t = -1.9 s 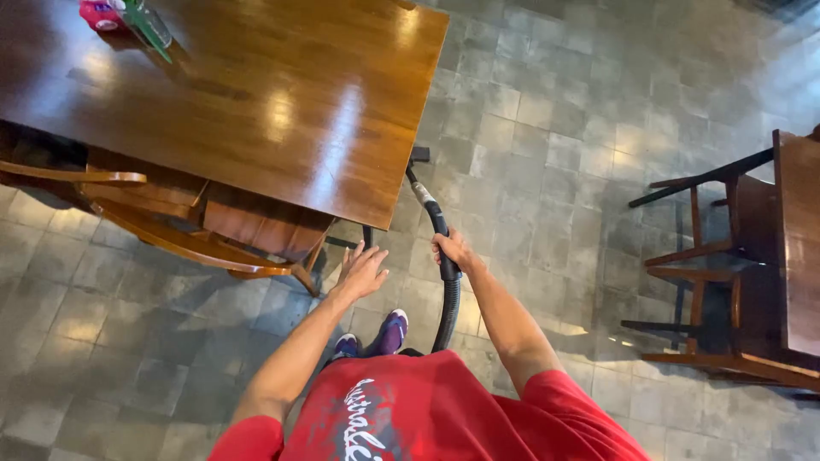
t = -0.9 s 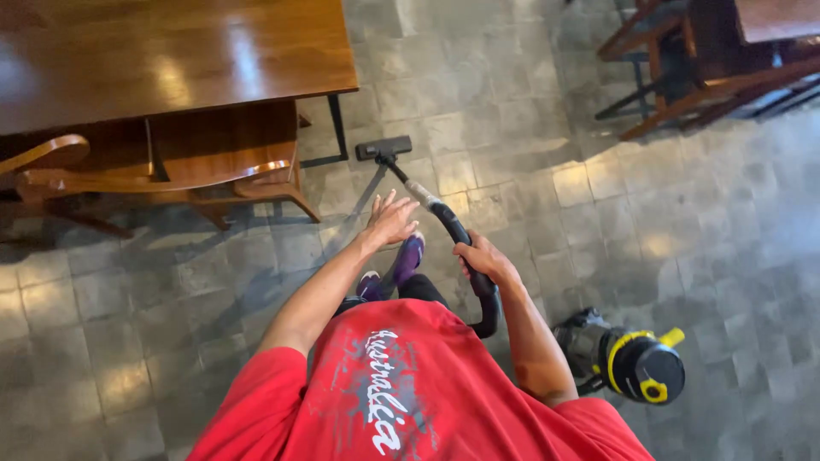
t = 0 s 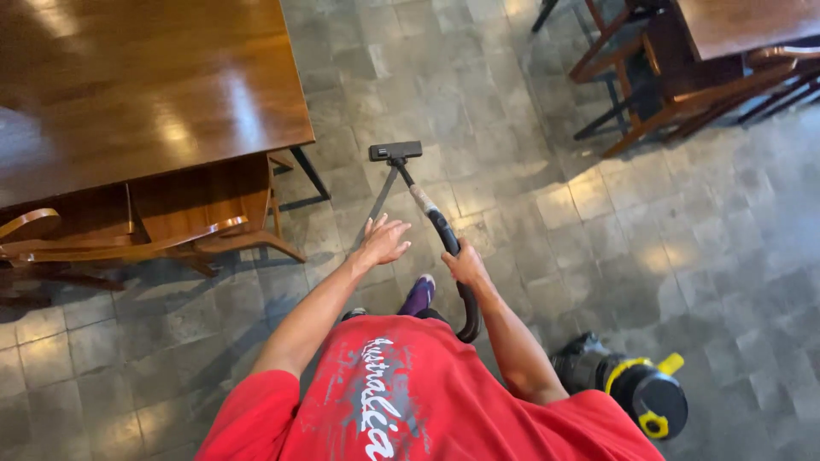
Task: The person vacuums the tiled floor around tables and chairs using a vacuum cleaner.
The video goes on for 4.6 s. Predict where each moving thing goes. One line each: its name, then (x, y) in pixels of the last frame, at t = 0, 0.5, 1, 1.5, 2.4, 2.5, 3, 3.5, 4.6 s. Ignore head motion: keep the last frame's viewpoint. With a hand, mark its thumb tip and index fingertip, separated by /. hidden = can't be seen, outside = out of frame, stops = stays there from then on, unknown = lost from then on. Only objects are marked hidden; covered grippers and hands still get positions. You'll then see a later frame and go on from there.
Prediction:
vacuum cleaner wand with black hose and floor nozzle: (432, 211) (438, 157) (496, 197) (501, 187) (508, 103) (517, 114) (536, 155) (537, 131) (576, 113)
left hand: (407, 247)/(407, 225) (411, 213)/(410, 193) (464, 202)/(468, 185) (481, 190)/(485, 173) (471, 137)/(472, 122) (475, 141)/(477, 126) (511, 155)/(520, 143) (505, 137)/(506, 133) (541, 115)/(541, 107)
right hand: (444, 255)/(456, 245) (452, 186)/(459, 181) (516, 234)/(522, 232) (513, 235)/(516, 227) (524, 139)/(525, 141) (532, 151)/(534, 150) (547, 200)/(550, 202) (548, 172)/(550, 171) (596, 149)/(598, 148)

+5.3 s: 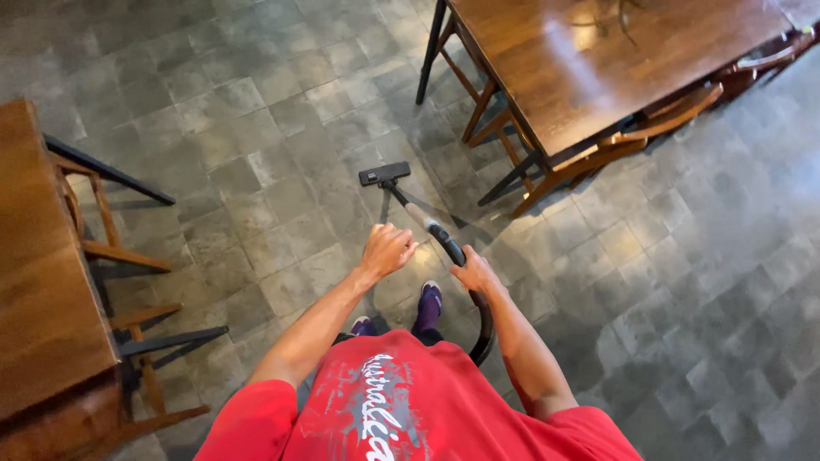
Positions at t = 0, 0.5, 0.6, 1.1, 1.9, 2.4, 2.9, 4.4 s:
vacuum cleaner wand with black hose and floor nozzle: (432, 227) (428, 168) (427, 164) (450, 193) (495, 229) (481, 171) (475, 153) (503, 210)
left hand: (414, 248)/(407, 246) (425, 216)/(420, 214) (425, 216)/(422, 214) (438, 225)/(436, 221) (466, 247)/(464, 241) (465, 225)/(462, 220) (460, 225)/(457, 221) (467, 251)/(465, 246)
right hand: (452, 267)/(461, 257) (451, 195)/(459, 187) (450, 192)/(458, 183) (477, 225)/(484, 218) (519, 267)/(526, 260) (501, 203)/(505, 192) (491, 184)/(497, 173) (509, 244)/(514, 237)

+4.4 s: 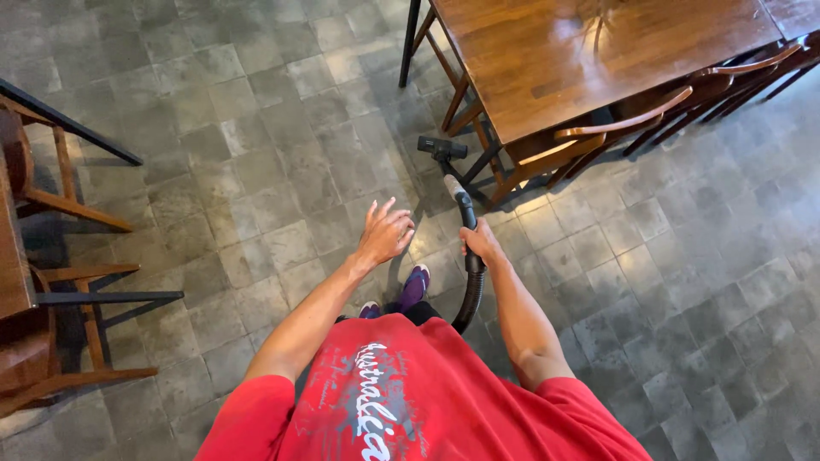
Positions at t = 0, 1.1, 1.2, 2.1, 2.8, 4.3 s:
vacuum cleaner wand with black hose and floor nozzle: (460, 196) (444, 233) (446, 233) (493, 342) (419, 279) (382, 302)
left hand: (411, 234)/(410, 228) (424, 262)/(421, 256) (425, 268)/(422, 262) (471, 321)/(469, 312) (408, 346)/(404, 336) (352, 345)/(348, 335)
right hand: (461, 232)/(469, 226) (464, 274)/(468, 266) (464, 273)/(468, 263) (529, 390)/(529, 373) (440, 313)/(443, 304) (404, 335)/(409, 330)

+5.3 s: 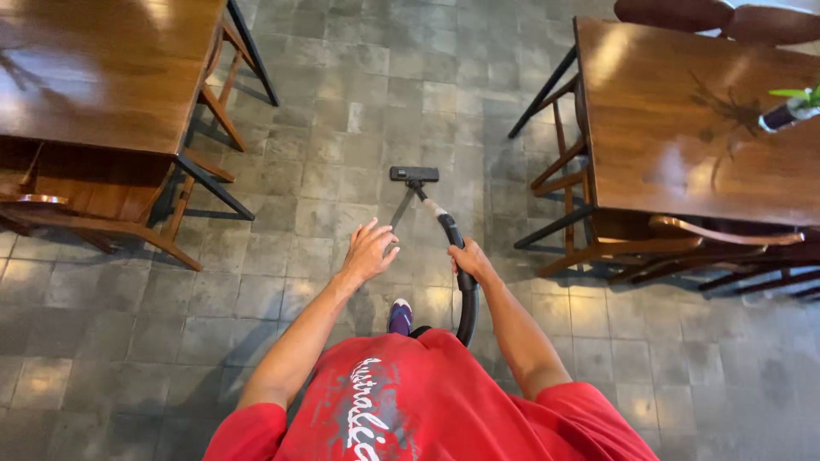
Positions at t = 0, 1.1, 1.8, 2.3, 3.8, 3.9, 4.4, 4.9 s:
vacuum cleaner wand with black hose and floor nozzle: (443, 218) (428, 195) (405, 164) (392, 185) (426, 126) (433, 129) (438, 102) (435, 108)
left hand: (396, 252)/(394, 242) (404, 218)/(401, 209) (370, 180)/(370, 171) (369, 180)/(370, 171) (399, 133)/(400, 125) (405, 134)/(406, 127) (397, 135)/(397, 127) (389, 138)/(390, 129)
right hand: (450, 250)/(456, 249) (444, 227)/(447, 230) (415, 196)/(421, 197) (400, 225)/(407, 218) (438, 158)/(445, 157) (443, 160)/(449, 158) (443, 129)/(449, 130) (439, 135)/(449, 135)

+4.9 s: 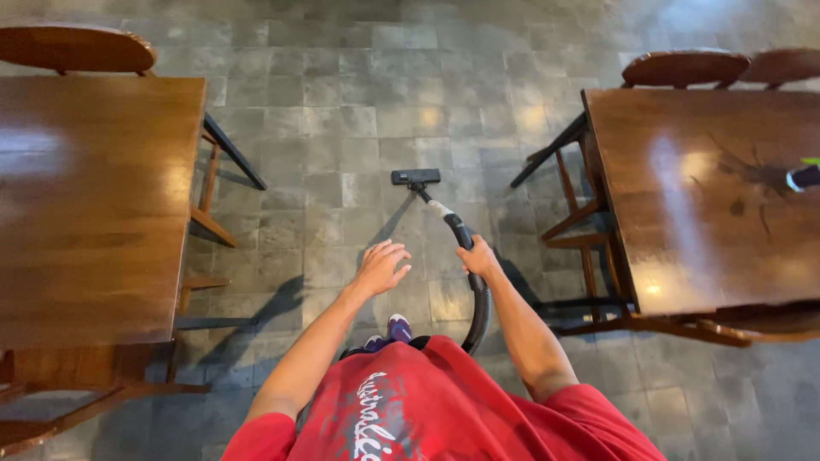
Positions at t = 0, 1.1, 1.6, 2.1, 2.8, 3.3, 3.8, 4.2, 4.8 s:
vacuum cleaner wand with black hose and floor nozzle: (450, 218) (499, 188) (510, 191) (549, 214) (520, 197) (498, 268) (463, 283) (447, 244) (477, 322)
left hand: (407, 269)/(406, 257) (467, 227)/(466, 216) (484, 220)/(482, 210) (514, 225)/(514, 215) (473, 247)/(471, 237) (464, 280)/(464, 269) (438, 295)/(437, 283) (429, 302)/(428, 289) (455, 319)/(453, 307)
right hand: (459, 250)/(468, 243) (509, 219)/(515, 211) (524, 222)/(529, 218) (562, 253)/(566, 244) (520, 228)/(527, 227) (503, 313)/(513, 307) (477, 327)/(481, 318) (461, 280)/(468, 273) (499, 371)/(501, 361)

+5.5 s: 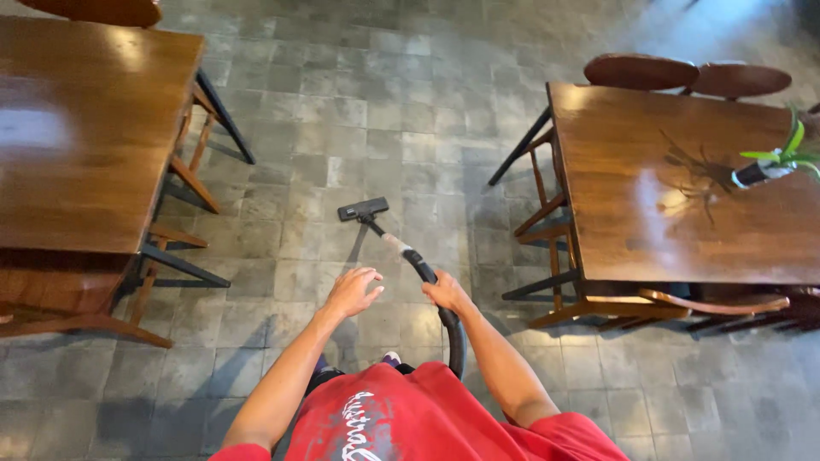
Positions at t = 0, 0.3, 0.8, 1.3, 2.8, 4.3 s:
vacuum cleaner wand with black hose and floor nozzle: (407, 254) (389, 226) (367, 277) (351, 238) (303, 159) (262, 173)
left hand: (380, 290)/(378, 278) (352, 287)/(350, 276) (335, 285)/(334, 273) (309, 285)/(309, 271) (258, 221)/(253, 213) (262, 217)/(256, 209)
right hand: (424, 287)/(430, 286) (400, 257)/(408, 254) (382, 318)/(391, 310) (366, 272)/(373, 270) (318, 183)/(326, 183) (291, 195)/(296, 193)

